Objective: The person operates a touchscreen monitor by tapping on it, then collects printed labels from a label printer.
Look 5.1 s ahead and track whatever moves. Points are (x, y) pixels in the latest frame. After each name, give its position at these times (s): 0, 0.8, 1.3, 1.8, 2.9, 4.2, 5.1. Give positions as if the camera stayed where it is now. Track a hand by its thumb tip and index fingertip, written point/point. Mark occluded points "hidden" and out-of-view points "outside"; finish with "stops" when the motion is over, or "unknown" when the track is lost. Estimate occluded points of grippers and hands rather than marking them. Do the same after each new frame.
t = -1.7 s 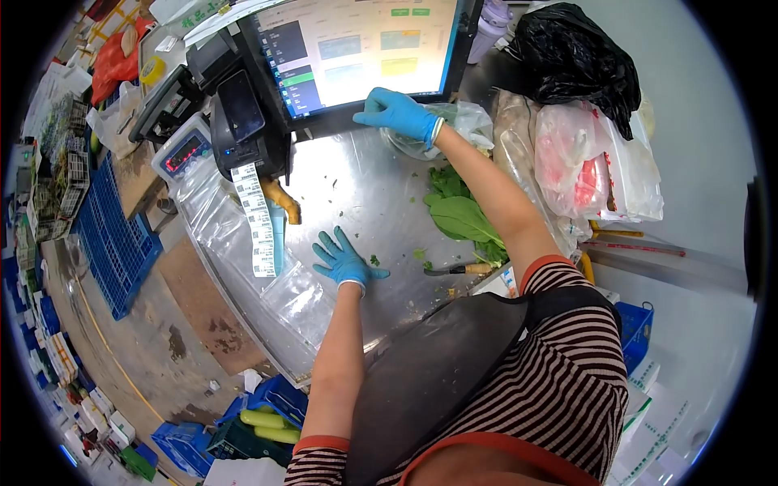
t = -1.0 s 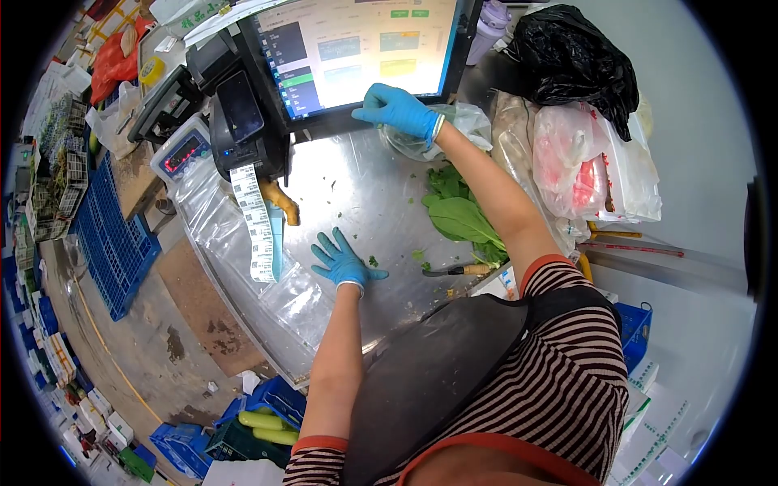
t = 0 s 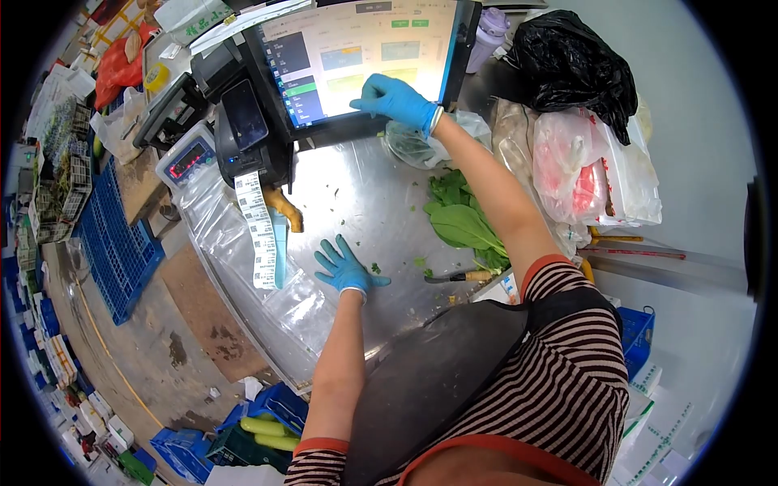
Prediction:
right hand: (351, 105)/(370, 106) (328, 96)/(348, 93) (353, 124)/(372, 122) (359, 125)/(377, 124) (340, 113)/(360, 109) (342, 81)/(361, 82) (358, 118)/(376, 119)

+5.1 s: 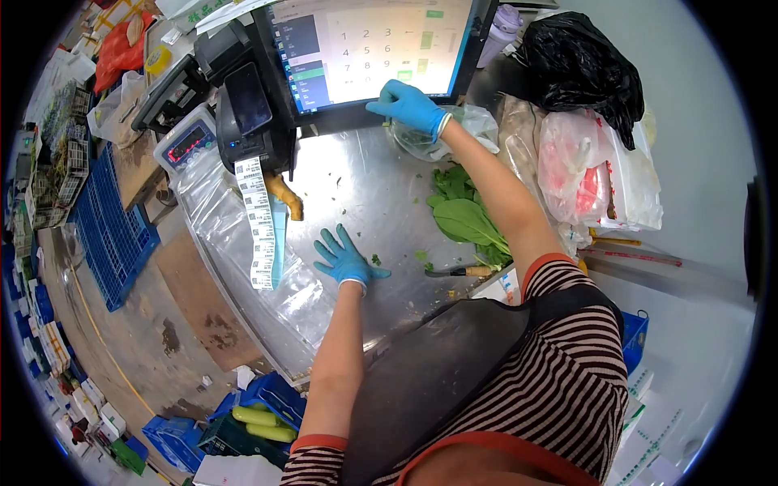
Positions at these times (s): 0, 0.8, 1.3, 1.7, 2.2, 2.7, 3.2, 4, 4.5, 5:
right hand: (367, 106)/(385, 108) (313, 119)/(333, 111) (289, 116)/(312, 108) (275, 87)/(300, 83) (324, 123)/(345, 116) (353, 69)/(372, 67) (358, 107)/(377, 106) (372, 99)/(388, 102) (368, 162)/(383, 164) (401, 245)/(397, 241)

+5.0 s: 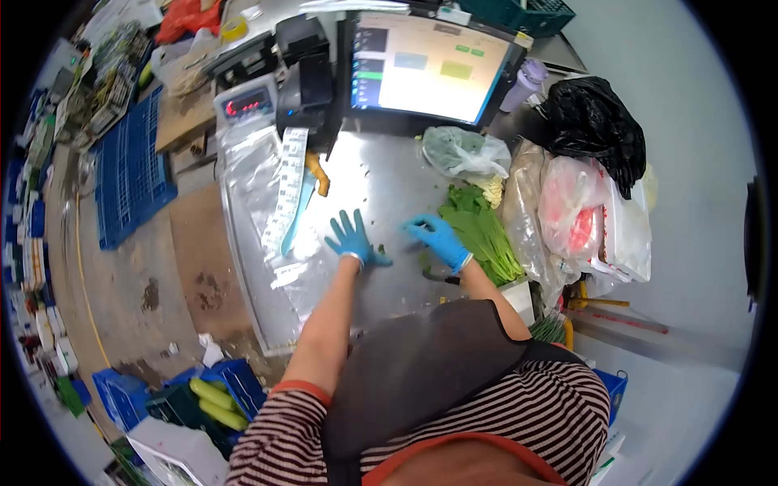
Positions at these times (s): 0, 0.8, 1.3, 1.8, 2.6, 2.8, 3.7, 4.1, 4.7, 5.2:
long white strip of printed labels: (289, 192) (293, 189) (283, 192) (279, 201) (281, 230) (283, 247) (279, 245) (284, 228) stops
left hand: (389, 261)/(354, 211) (289, 146)/(286, 154) (273, 219)/(281, 215) (261, 247)/(272, 239) (259, 273)/(269, 259) (249, 259)/(277, 256) (251, 332)/(263, 327) (254, 255)/(272, 259) (259, 276)/(267, 275) (262, 279)/(269, 279)
right hand: (411, 228)/(408, 226) (420, 294)/(416, 284) (382, 163)/(394, 153) (359, 101)/(374, 98) (287, 316)/(286, 307) (288, 321)/(286, 322) (267, 279)/(265, 285) (266, 320)/(271, 313) (324, 170)/(332, 162) (314, 151)/(323, 145)

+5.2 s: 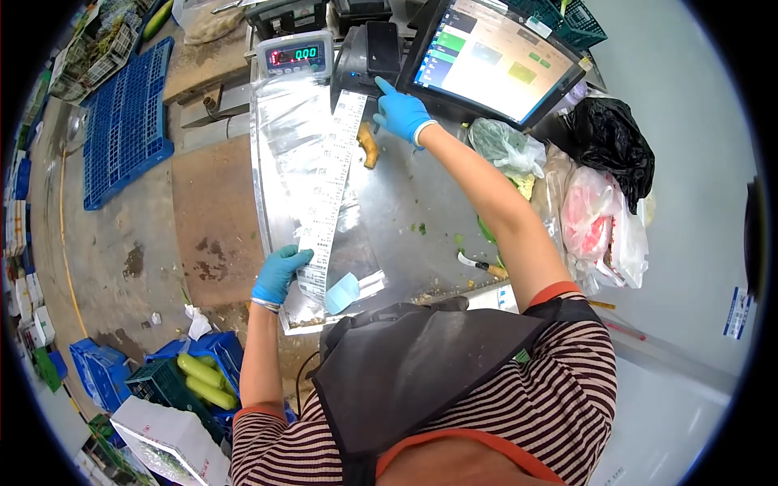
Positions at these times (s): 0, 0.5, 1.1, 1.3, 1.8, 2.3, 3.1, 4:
left hand: (309, 252)/(312, 251) (304, 255)/(309, 254) (304, 263)/(309, 263) (307, 263)/(312, 263) (310, 262)/(313, 265) (277, 207)/(276, 201) (340, 101)/(341, 109) (342, 100)/(338, 108)
right hand: (377, 120)/(386, 116) (377, 117)/(387, 112) (379, 117)/(376, 87) (378, 119)/(380, 101) (350, 162)/(357, 170) (335, 199)/(329, 205) (335, 206)/(331, 211) (335, 212)/(332, 218)

